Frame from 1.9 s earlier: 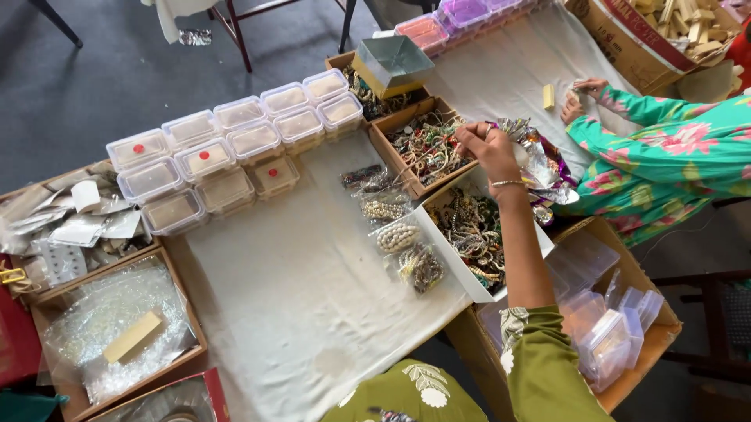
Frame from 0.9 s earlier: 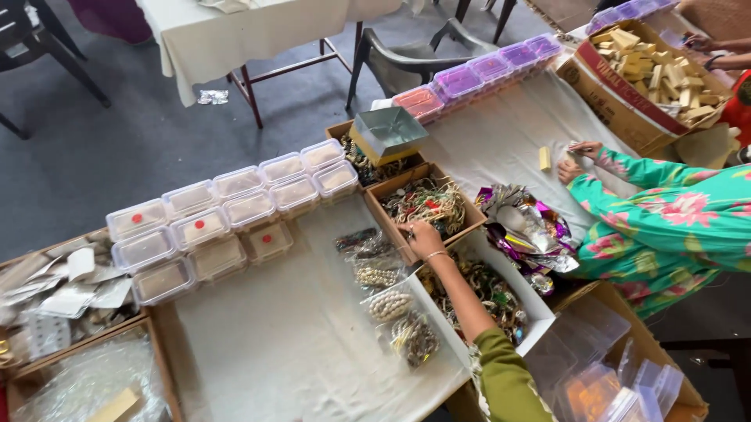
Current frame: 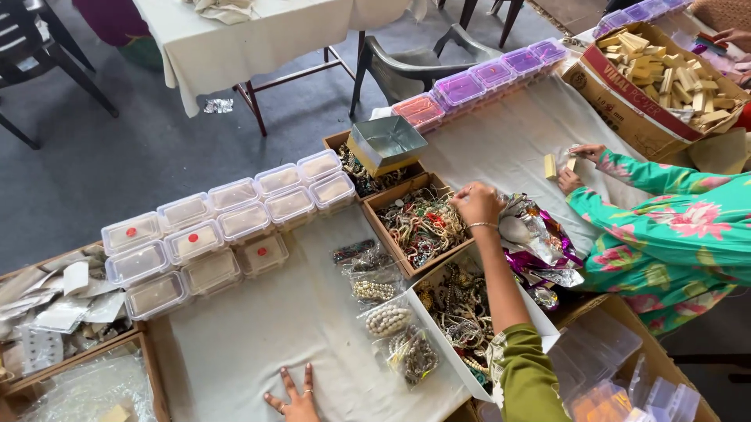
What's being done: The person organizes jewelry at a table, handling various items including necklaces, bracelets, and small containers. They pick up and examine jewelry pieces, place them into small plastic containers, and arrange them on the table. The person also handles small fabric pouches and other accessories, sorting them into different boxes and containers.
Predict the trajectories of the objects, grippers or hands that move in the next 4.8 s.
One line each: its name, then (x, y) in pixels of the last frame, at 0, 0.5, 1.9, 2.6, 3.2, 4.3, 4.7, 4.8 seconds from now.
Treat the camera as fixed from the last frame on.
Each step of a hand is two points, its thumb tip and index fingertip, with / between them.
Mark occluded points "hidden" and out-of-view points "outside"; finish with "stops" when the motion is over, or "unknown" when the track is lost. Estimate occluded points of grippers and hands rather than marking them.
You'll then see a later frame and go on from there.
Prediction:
green beaded bracelet: hidden hidden hidden hidden (318, 296) (319, 320) stops
cream beaded bracelet: hidden hidden hidden hidden hidden (277, 285) (217, 315) (216, 313)
dark beaded bracelet: hidden hidden hidden (266, 409) outside outside outside outside
left hand: (297, 409)/(305, 362) (306, 412)/(304, 360) (332, 380)/(315, 355) (257, 386)/(274, 372) outside/(239, 412) (233, 420)/(245, 413) (227, 417)/(241, 406) (228, 418)/(242, 407)
right hand: (450, 203)/(457, 201) (421, 221)/(423, 218) (403, 193)/(398, 193) (298, 354)/(294, 364) (305, 302)/(292, 298) (287, 279)/(281, 274) (221, 317)/(202, 313) (238, 314)/(215, 308)

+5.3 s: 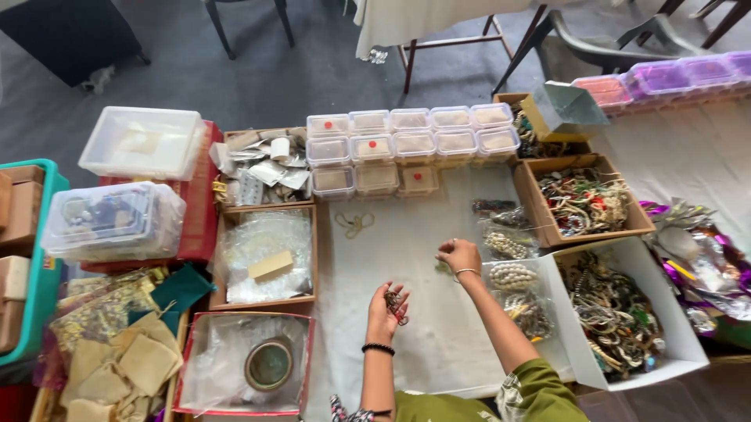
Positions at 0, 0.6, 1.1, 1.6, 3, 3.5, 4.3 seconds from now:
green beaded bracelet: (444, 264) (420, 227) (413, 226) stops
dark beaded bracelet: (392, 300) (389, 278) (396, 265) (444, 206) (451, 228) stops
red cord bracelet: (401, 318) (406, 296) (401, 299) hidden (451, 296) (438, 282) (440, 295)
left hand: (381, 284)/(386, 281) (373, 262)/(388, 254) (400, 286)/(387, 257) (373, 294)/(378, 264) (416, 282)/(433, 276) (413, 273)/(435, 276) (420, 273)/(444, 290)
right hand: (441, 254)/(441, 247) (415, 207)/(414, 195) (412, 240)/(411, 238) (452, 196)/(458, 194) (443, 287)/(439, 286) (451, 287)/(458, 271) (450, 279)/(454, 264)

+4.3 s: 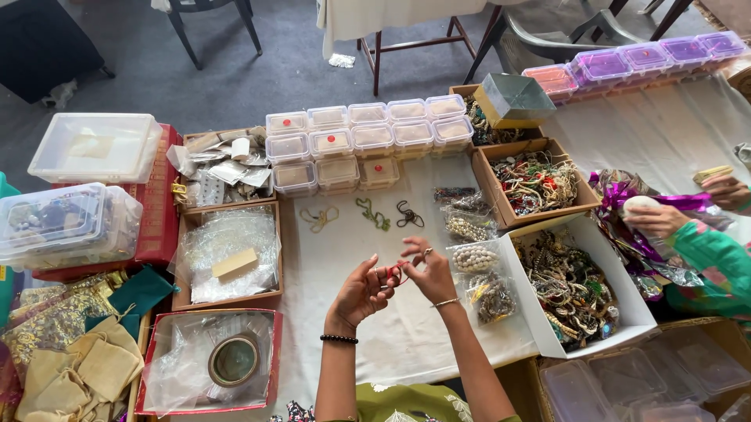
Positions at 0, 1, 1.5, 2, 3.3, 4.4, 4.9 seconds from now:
red cord bracelet: (393, 275) (390, 265) (384, 277) (380, 264) (409, 253) (376, 289) (375, 293)
small clear plastic bag: hidden hidden hidden hidden (189, 314) (359, 276) (373, 270)
left hand: (372, 255)/(396, 270) (392, 268)/(393, 266) (392, 285)/(390, 277) (382, 269)/(381, 262) (200, 305)/(197, 319) (367, 281)/(359, 281) (370, 282)/(370, 278)
right hand: (403, 260)/(406, 245) (401, 276)/(404, 272) (395, 278)/(394, 268) (387, 270)/(385, 261) (413, 250)/(417, 242) (380, 286)/(378, 282) (381, 293)/(376, 283)

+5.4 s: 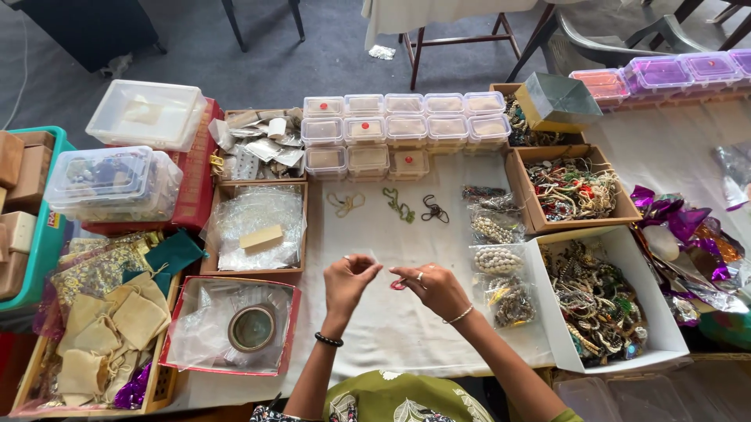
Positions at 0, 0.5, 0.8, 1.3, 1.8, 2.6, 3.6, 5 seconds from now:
red cord bracelet: (398, 284) hidden hidden hidden hidden (402, 276) (397, 265) (402, 272)
small clear plastic bag: (383, 268) (385, 272) (383, 272) (381, 267) (383, 253) (382, 264) (393, 264) (402, 268)
left hand: (378, 267)/(372, 263) (385, 277)/(358, 265) (385, 277)/(362, 265) (377, 270)/(368, 263) (390, 272)/(387, 267) (389, 280)/(383, 249) (406, 274)/(390, 246) (388, 259)/(395, 253)
right hand: (403, 282)/(392, 270) (407, 278)/(388, 272) (403, 279)/(386, 275) (397, 277)/(392, 275) (402, 279)/(396, 273) (406, 273)/(400, 240) (402, 259)/(400, 251) (422, 263)/(417, 257)

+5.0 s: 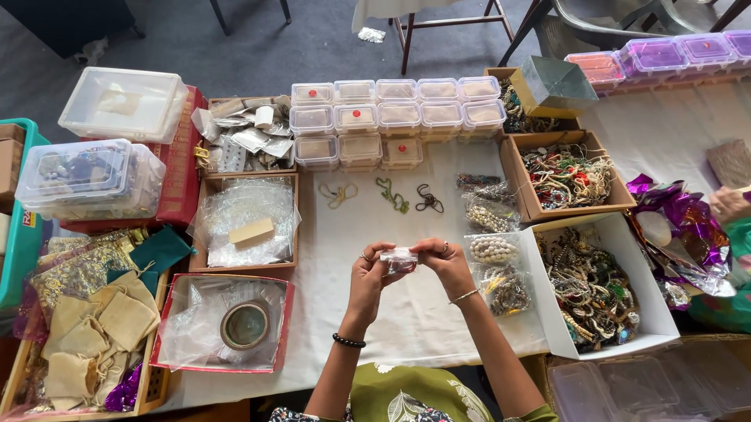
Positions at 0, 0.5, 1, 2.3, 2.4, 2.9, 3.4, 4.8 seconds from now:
red cord bracelet: (399, 265) (398, 260) (419, 250) (432, 260) (431, 263) (421, 277) (394, 279) hidden
small clear plastic bag: (399, 260) (397, 258) (416, 251) (430, 261) (430, 263) (420, 277) (393, 279) hidden
beige drawstring pouch: hidden hidden hidden (131, 283) (182, 264) (364, 291) (362, 282) (371, 263)
left hand: (384, 253)/(392, 245) (388, 253)/(389, 240) (316, 267)/(317, 258) (144, 280)/(138, 287) (173, 270)/(168, 272) (363, 273)/(352, 272) (372, 283)/(369, 281) (389, 270)/(386, 268)
right hand: (419, 255)/(414, 249) (419, 259)/(410, 254) (426, 253)/(426, 243) (441, 261)/(440, 254) (441, 263)/(440, 256) (429, 277)/(428, 270) (408, 275)/(403, 273) (394, 268)/(405, 251)

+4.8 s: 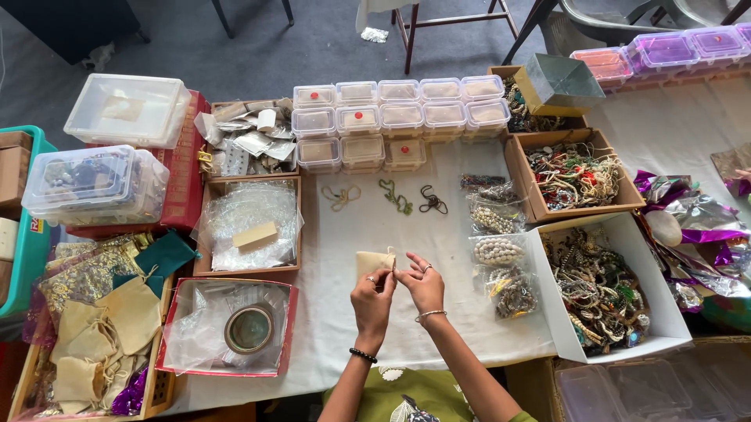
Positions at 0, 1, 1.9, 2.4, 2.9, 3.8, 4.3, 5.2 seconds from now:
beige drawstring pouch: (374, 266) (383, 273) (389, 270) stops
left hand: (392, 274)/(389, 272) (380, 277)/(383, 279) (377, 294)/(371, 291) (378, 280)/(378, 278) (390, 285)/(386, 263) (395, 287)/(394, 267) (395, 282)/(391, 266) (374, 287)/(384, 280)
right hand: (397, 271)/(409, 254) (402, 276)/(409, 260) (421, 303)/(425, 285) (411, 279)/(411, 278) (394, 272)/(400, 272) (402, 276)/(400, 270) (403, 285)/(397, 275) (414, 285)/(402, 281)

